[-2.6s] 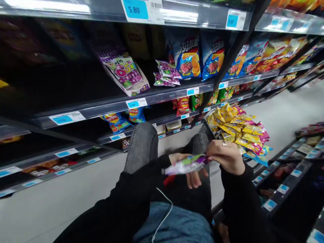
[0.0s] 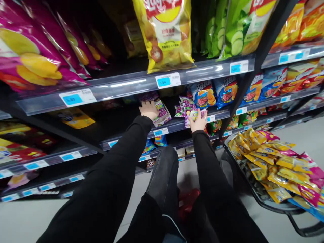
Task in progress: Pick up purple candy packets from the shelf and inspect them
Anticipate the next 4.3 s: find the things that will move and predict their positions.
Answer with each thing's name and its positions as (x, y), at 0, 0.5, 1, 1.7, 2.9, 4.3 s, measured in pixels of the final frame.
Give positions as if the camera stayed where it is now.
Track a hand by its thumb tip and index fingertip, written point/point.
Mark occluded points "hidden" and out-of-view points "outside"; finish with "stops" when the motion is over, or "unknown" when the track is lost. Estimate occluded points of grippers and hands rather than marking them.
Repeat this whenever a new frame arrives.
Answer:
purple grape candy packet: (195, 117) (188, 116) (181, 108) (190, 105) stops
purple grape candy packet: (158, 111) (147, 106) (107, 106) (184, 165) (185, 162) (184, 162)
left hand: (159, 111)/(152, 102) (155, 110)/(152, 104) (136, 112)/(133, 106) (175, 161)/(180, 156) (185, 163)/(187, 156) (182, 162)/(179, 160)
right hand: (190, 121)/(200, 113) (192, 107)/(194, 111) (173, 96)/(178, 98) (195, 165)/(196, 156) (194, 164)/(198, 157) (193, 164)/(196, 161)

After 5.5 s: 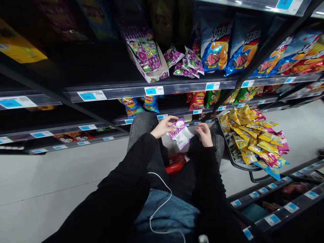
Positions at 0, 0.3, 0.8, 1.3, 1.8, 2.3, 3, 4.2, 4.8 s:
purple grape candy packet: (181, 134) (183, 135) (182, 131) (183, 126) (182, 133) (183, 134) (189, 133) (187, 130) (189, 132)
left hand: (178, 130)/(177, 119) (182, 128)/(178, 117) (181, 128)/(182, 126) (180, 125)/(179, 125) (182, 124)/(181, 124) (182, 128)/(182, 129) (187, 136)/(185, 128) (180, 127)/(180, 128) (182, 132)/(182, 132)
right hand: (193, 128)/(195, 125) (186, 129)/(187, 126) (187, 128)/(188, 129) (188, 127)/(190, 127) (186, 128)/(187, 127) (188, 129)/(187, 123) (196, 126)/(195, 126) stops

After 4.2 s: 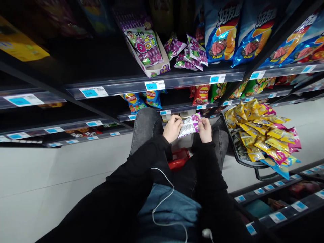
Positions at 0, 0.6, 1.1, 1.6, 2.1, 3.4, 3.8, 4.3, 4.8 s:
purple grape candy packet: (189, 126) (191, 129) (193, 131) (193, 132) (191, 129) (192, 130) (190, 131) (190, 124) (193, 129)
left hand: (182, 123)/(182, 124) (184, 128)/(184, 128) (184, 129)/(183, 130) (183, 130)/(184, 131) (189, 127)/(184, 127) (184, 133)/(183, 129) (178, 119)/(185, 134) (185, 125)/(183, 121) (188, 134)/(185, 134)
right hand: (199, 122)/(199, 122) (199, 124)/(198, 124) (200, 126)/(199, 127) (201, 126)/(201, 127) (200, 124)/(202, 126) (199, 127)/(198, 124) (196, 132)/(195, 131) (204, 122)/(199, 120) (202, 125)/(202, 126)

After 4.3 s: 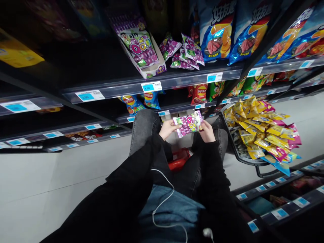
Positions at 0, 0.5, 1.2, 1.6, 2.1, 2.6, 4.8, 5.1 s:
purple grape candy packet: (188, 124) (192, 129) (190, 129) (194, 136) (194, 140) (193, 139) (191, 42) (191, 42)
left hand: (183, 126)/(181, 121) (187, 134)/(184, 134) (184, 134)/(183, 132) (186, 134)/(193, 141) (190, 146)/(194, 136) (187, 149)/(191, 136) unknown
right hand: (202, 122)/(198, 119) (201, 124)/(201, 125) (200, 126)/(200, 125) (207, 130)/(204, 129) (211, 122)/(202, 117) (198, 131)/(198, 132) (199, 121)/(195, 121) (191, 122)/(189, 124)

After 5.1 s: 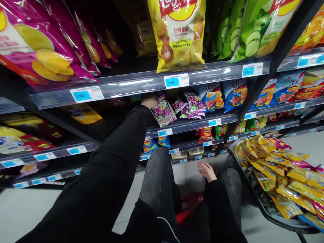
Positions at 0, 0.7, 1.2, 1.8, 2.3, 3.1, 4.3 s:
purple grape candy packet: (162, 110) (162, 110) (162, 110) (162, 110) (162, 111) (200, 171) (194, 169)
left hand: (161, 100)/(158, 98) (156, 100)/(157, 99) (160, 105)/(162, 98) (170, 116)/(168, 99) (171, 103)/(156, 101) (193, 179)/(197, 169) (192, 169)/(189, 168)
right hand: (201, 163)/(199, 163) (200, 164)/(199, 165) (200, 164)/(200, 165) (201, 163)/(200, 166) (202, 163)/(201, 166) (209, 168)/(207, 159) (199, 173)/(205, 172)

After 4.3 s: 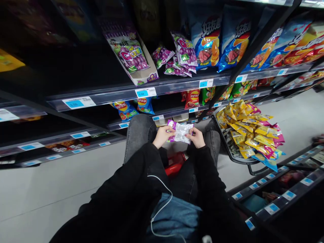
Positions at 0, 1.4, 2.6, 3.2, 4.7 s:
left hand: (178, 132)/(174, 132) (178, 133)/(174, 132) (178, 132)/(175, 117) (176, 131)/(175, 128) (175, 129)/(174, 131)
right hand: (184, 135)/(190, 135) (187, 135)/(189, 133) (190, 132)/(190, 126) (191, 133)/(190, 132) (186, 134)/(188, 131)

